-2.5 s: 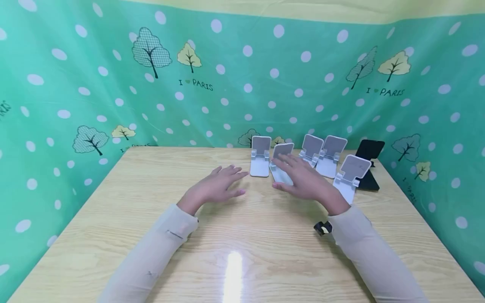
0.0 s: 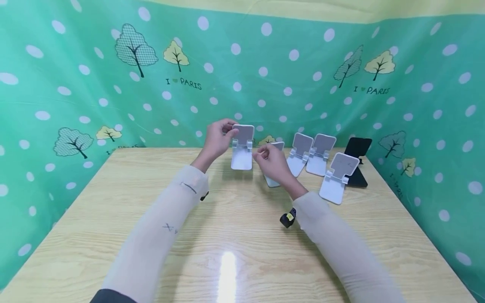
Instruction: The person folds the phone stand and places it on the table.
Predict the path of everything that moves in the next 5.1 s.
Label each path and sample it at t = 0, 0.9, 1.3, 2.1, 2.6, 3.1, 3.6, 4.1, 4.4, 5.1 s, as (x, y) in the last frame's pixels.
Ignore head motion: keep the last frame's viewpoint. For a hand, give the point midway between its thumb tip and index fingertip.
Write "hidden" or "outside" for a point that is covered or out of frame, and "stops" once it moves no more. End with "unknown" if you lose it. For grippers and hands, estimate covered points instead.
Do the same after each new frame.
left hand: (235, 127) (230, 121) (232, 119) (231, 129) (231, 137) (231, 141) (230, 145) (232, 148) stops
right hand: (252, 154) (244, 153) (245, 153) (245, 153) (247, 151) (248, 149) (248, 148) (249, 148) (250, 148) (251, 144)

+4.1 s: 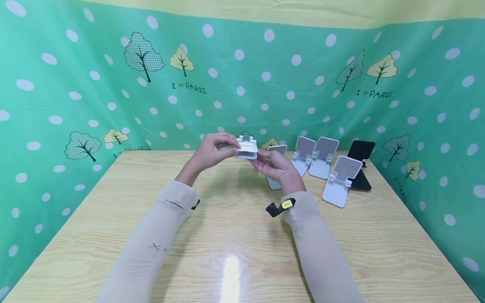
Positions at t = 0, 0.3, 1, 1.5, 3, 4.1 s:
white folding phone stand: (246, 148) (247, 148) (249, 147) (248, 149) (231, 158) (177, 169)
left hand: (235, 150) (235, 150) (238, 151) (236, 155) (222, 157) (165, 168)
right hand: (252, 151) (253, 151) (254, 146) (252, 150) (244, 154) (285, 140)

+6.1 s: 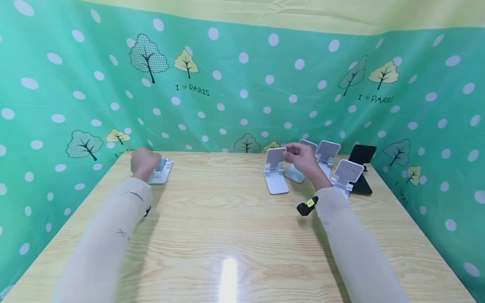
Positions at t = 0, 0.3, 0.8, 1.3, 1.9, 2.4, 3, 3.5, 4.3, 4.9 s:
white folding phone stand: (275, 171) (272, 167) (264, 159) (258, 155) (256, 151) (253, 151) (249, 151) (247, 152) stops
left hand: (151, 160) (170, 157) (212, 156) (239, 156) (243, 156) (241, 157) (236, 155) (234, 153) stops
right hand: (280, 150) (278, 146) (270, 138) (264, 133) (261, 129) (257, 129) (253, 135) (253, 140) (252, 146) (251, 154)

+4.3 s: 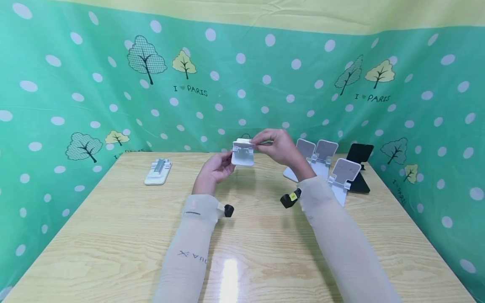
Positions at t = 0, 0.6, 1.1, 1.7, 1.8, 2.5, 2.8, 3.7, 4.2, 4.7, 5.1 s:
white folding phone stand: (242, 152) (242, 153) (241, 153) (240, 153) (240, 152) (241, 153) (240, 153) (241, 154) (237, 156) (213, 162) (199, 165)
left hand: (229, 152) (229, 151) (229, 151) (230, 151) (230, 151) (230, 152) (230, 151) (231, 153) (227, 156) (204, 160) (189, 163)
right hand: (250, 146) (249, 153) (247, 157) (245, 160) (245, 161) (245, 163) (245, 163) (245, 165) (251, 163) (280, 151) (305, 142)

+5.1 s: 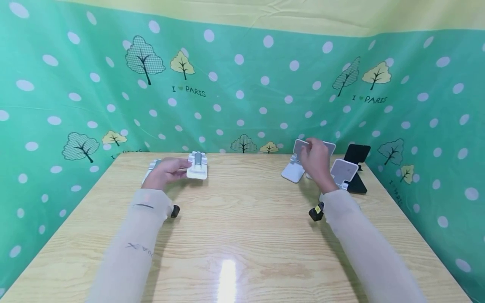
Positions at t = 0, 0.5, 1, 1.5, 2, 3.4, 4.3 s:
white folding phone stand: (197, 166) (185, 172) (178, 171) stops
white folding phone stand: (297, 161) (297, 160) (298, 161) (297, 161) (292, 161) (259, 156) (257, 151)
left hand: (187, 164) (173, 169) (164, 170) (166, 169) (180, 158) (248, 162) (246, 157)
right hand: (303, 143) (311, 144) (308, 146) (308, 145) (302, 143) (265, 133) (262, 128)

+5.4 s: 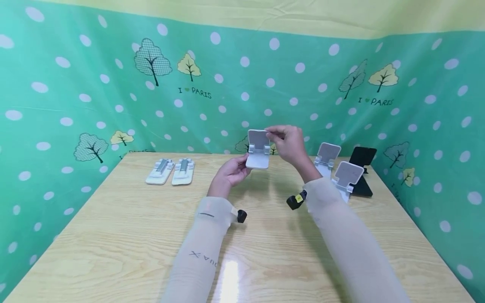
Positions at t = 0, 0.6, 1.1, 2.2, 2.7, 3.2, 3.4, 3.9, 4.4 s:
right hand: (263, 133) (261, 138) (259, 143) (258, 153) (256, 159) (256, 161) (256, 162) stops

